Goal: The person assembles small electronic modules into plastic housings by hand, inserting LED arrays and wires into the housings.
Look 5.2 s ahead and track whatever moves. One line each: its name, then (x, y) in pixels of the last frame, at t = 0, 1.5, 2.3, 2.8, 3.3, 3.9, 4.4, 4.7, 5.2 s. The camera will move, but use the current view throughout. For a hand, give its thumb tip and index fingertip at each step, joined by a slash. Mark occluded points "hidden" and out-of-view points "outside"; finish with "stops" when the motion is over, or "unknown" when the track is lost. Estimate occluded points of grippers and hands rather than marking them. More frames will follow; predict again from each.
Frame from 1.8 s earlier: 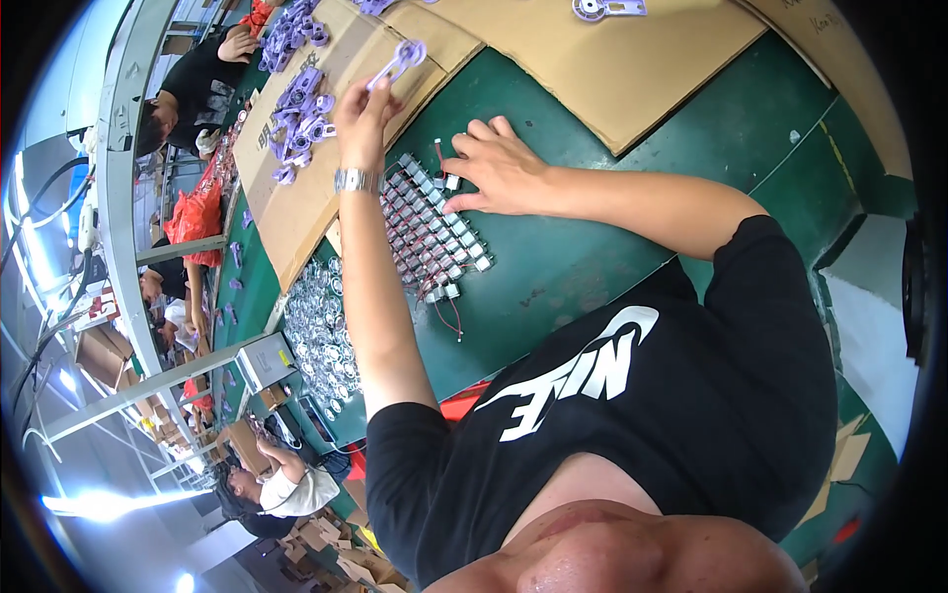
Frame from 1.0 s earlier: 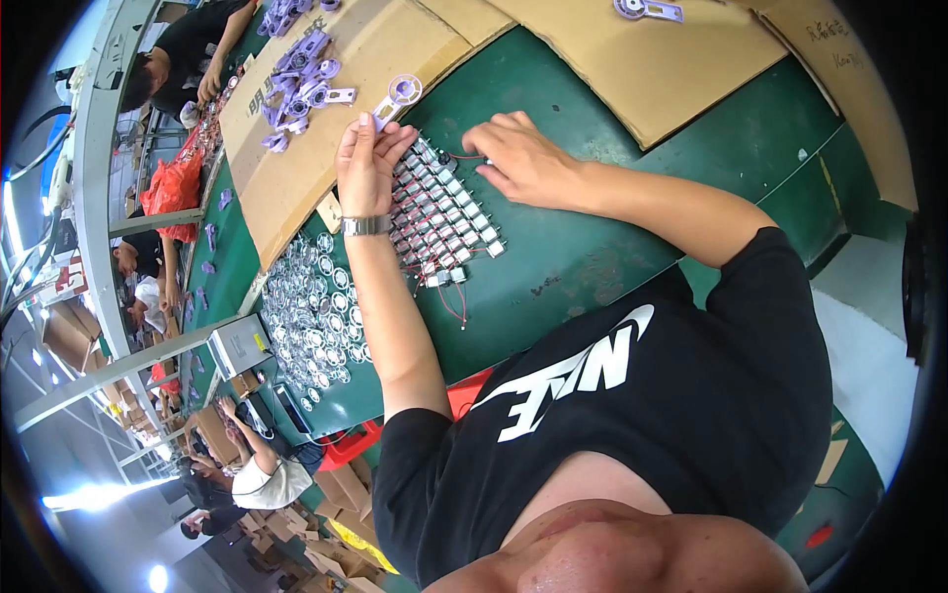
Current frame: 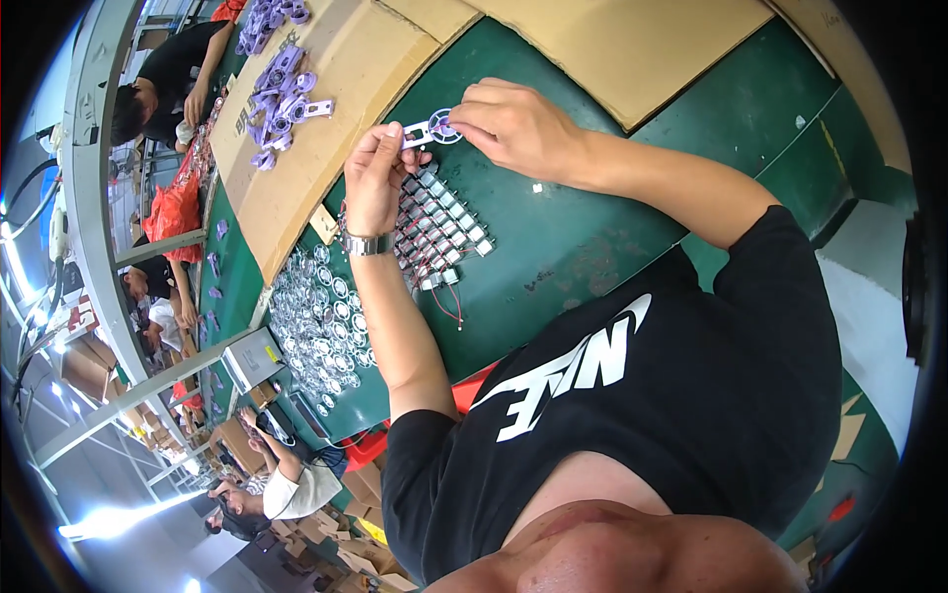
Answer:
purple plastic fan housing: (430, 130) (427, 116) (431, 121) (433, 130) (442, 124) (479, 123) (446, 123) (439, 111) (433, 125)
small motor with wires: hidden hidden hidden (461, 120) (457, 116) (497, 114) (461, 116) (460, 105) (455, 114)
left hand: (391, 129)/(406, 135) (389, 125)/(403, 127) (387, 130)/(401, 130) (413, 129)/(419, 134) (416, 127)/(427, 132) (448, 126)/(455, 133) (412, 125)/(424, 127) (404, 128)/(423, 105) (381, 132)/(378, 118)
right hand: (460, 128)/(459, 121) (454, 158)/(459, 123) (459, 164)/(451, 154) (467, 137)/(466, 115) (469, 122)/(455, 98) (489, 124)/(471, 115) (459, 133)/(444, 116) (455, 120)/(436, 106) (450, 125)/(433, 111)

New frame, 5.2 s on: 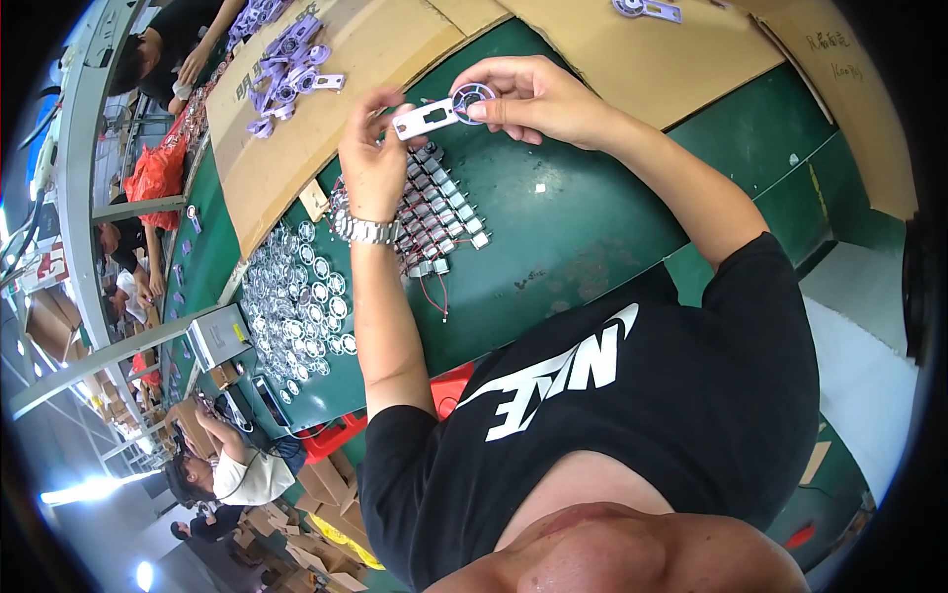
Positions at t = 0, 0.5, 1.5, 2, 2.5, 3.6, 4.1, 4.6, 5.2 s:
purple plastic fan housing: hidden hidden hidden hidden hidden (373, 89) (400, 107) (410, 109) (419, 110)
left hand: (396, 109)/(394, 95) (415, 111)/(426, 110) (316, 95)/(336, 91) outside outside (356, 84)/(367, 67) (383, 102)/(396, 85) (394, 107)/(404, 90) (407, 113)/(411, 91)
right hand: (472, 111)/(454, 96) (474, 113)/(462, 96) (463, 133)/(453, 95) (481, 209)/(456, 197) (482, 199)/(462, 189) (429, 132)/(434, 133) (440, 116)/(446, 120) (442, 132)/(447, 132) (444, 118)/(449, 105)

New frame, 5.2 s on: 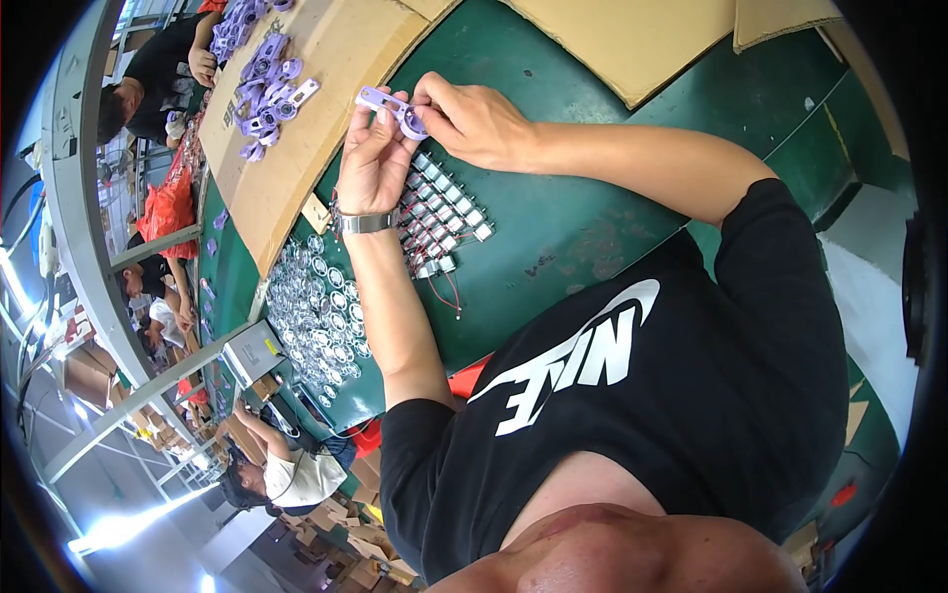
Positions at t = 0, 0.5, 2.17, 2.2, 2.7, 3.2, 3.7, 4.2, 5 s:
purple plastic fan housing: (396, 110) (405, 109) (383, 99) (382, 99) (397, 97) (402, 96) (392, 98) (414, 97) (423, 93)
small motor with wires: hidden hidden (423, 117) (423, 119) (422, 89) (426, 92) (411, 94) (434, 100) (443, 88)
left hand: (384, 115)/(384, 91) (396, 113)/(393, 90) (382, 107)/(363, 85) (382, 107)/(363, 85) (396, 107)/(381, 83) (399, 102)/(383, 84) (384, 105)/(372, 86) (407, 106)/(394, 79) (412, 103)/(402, 80)
right hand: (423, 112)/(426, 98) (428, 114)/(431, 106) (426, 97)/(416, 102) stops

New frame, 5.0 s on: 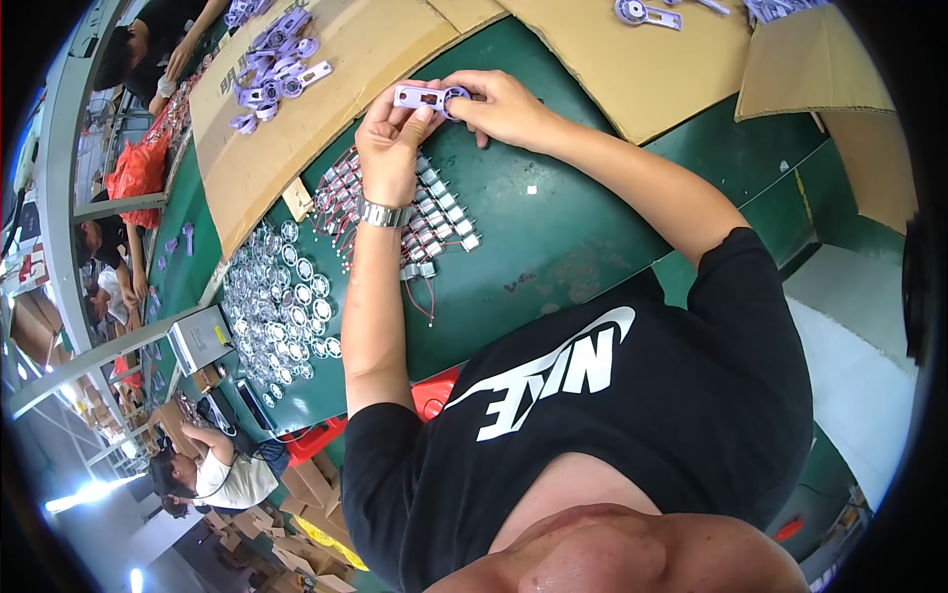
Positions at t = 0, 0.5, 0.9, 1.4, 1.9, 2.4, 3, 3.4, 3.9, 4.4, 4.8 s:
purple plastic fan housing: hidden hidden hidden hidden (355, 75) (375, 92) (385, 102) (400, 106) (403, 110) (419, 113) (431, 115)
left hand: (425, 106)/(420, 82) (417, 104)/(411, 80) (351, 47)/(311, 28) outside (337, 96)/(342, 92) (353, 107)/(353, 93) (352, 105)/(364, 111) (352, 98)/(375, 123) (356, 100)/(376, 125) (375, 99)/(393, 125) (387, 100)/(403, 125)
right hand: (442, 106)/(435, 98) (438, 97)/(428, 93) (430, 140)/(427, 134) (433, 140)/(425, 134) (437, 167)/(416, 162) (428, 166)/(421, 151) (438, 103)/(434, 101) (443, 101)/(450, 100) (446, 117)/(447, 110) (454, 115)/(450, 107) (464, 114)/(455, 107)

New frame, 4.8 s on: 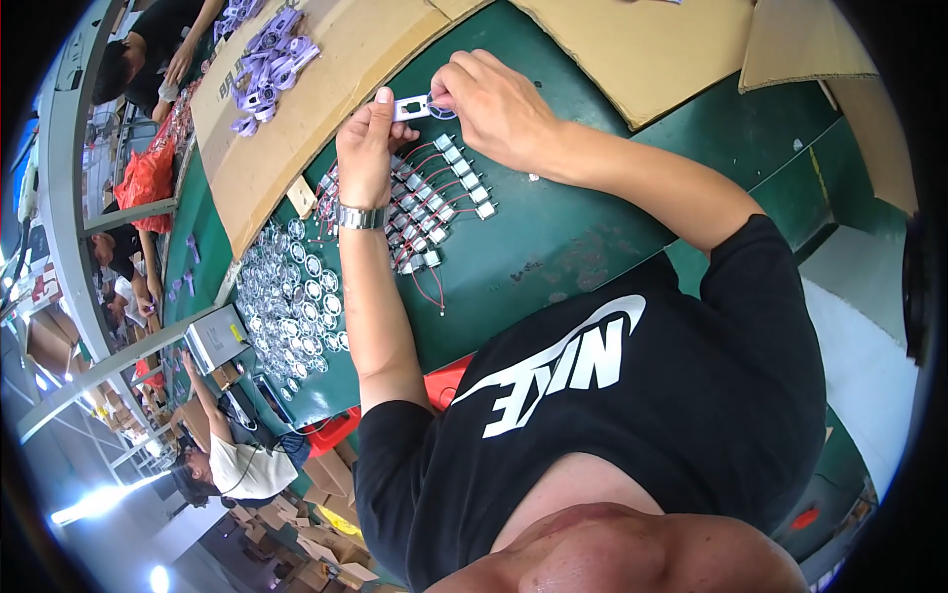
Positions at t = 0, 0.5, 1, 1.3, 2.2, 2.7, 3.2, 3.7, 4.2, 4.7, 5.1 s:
small motor with wires: hidden hidden hidden hidden (466, 78) (466, 83) (443, 86) (433, 99) stops
left hand: (380, 93)/(400, 117) (379, 94)/(399, 120) (378, 95)/(397, 120) (378, 96)/(397, 120) (392, 95)/(407, 111) (419, 94)/(423, 110) (408, 91)/(417, 111) (388, 97)/(405, 114) stops
right hand: (461, 102)/(450, 95) (459, 93)/(451, 86) (454, 92)/(451, 87) (443, 104)/(444, 99) (470, 85)/(451, 65) (470, 94)/(455, 80) (457, 95)/(438, 78) (442, 101)/(422, 83) (446, 106)/(438, 87) (444, 110)/(439, 90) (451, 100)/(436, 85)

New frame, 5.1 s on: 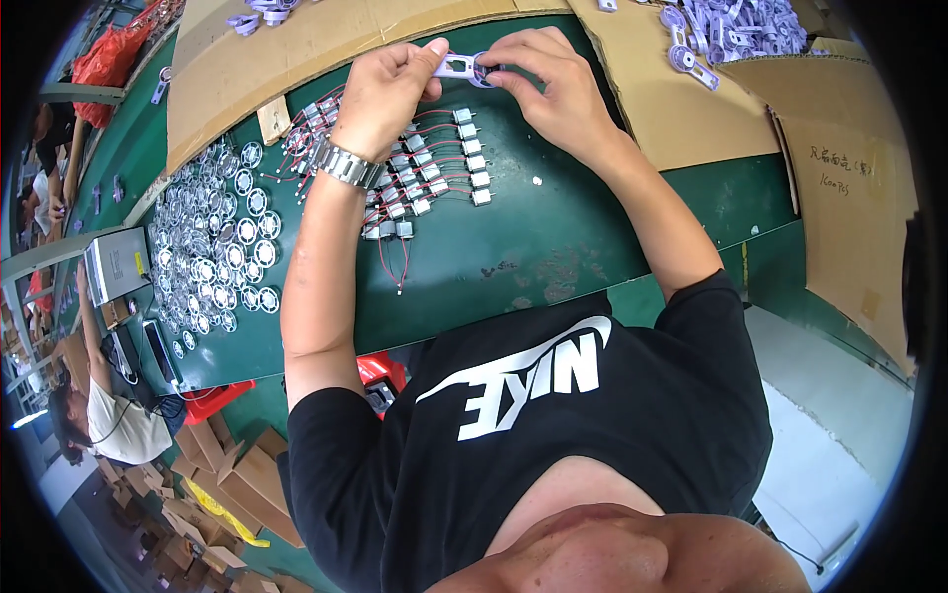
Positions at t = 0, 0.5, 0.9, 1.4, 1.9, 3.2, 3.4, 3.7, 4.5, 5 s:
small motor with wires: (486, 70) (501, 82) (497, 73) hidden hidden hidden hidden hidden hidden hidden
purple plastic fan housing: hidden hidden hidden hidden hidden (407, 26) (415, 34) (409, 33) (466, 60) (477, 69)
left hand: (444, 50)/(442, 76) (460, 55)/(450, 84) (454, 59)/(451, 80) (456, 58)/(450, 77) (386, 16)/(360, 25) (389, 51)/(393, 24) (393, 54)/(399, 29) (391, 52)/(394, 28) (433, 71)/(453, 49) (439, 79)/(457, 57)
right hand: (497, 78)/(492, 58) (495, 87)/(477, 70) (482, 84)/(472, 67) (488, 78)/(473, 70) (467, 131)/(468, 97) (472, 81)/(479, 78) (479, 106)/(490, 78) (512, 151)/(495, 93) (520, 84)/(515, 74) (521, 84)/(510, 71)

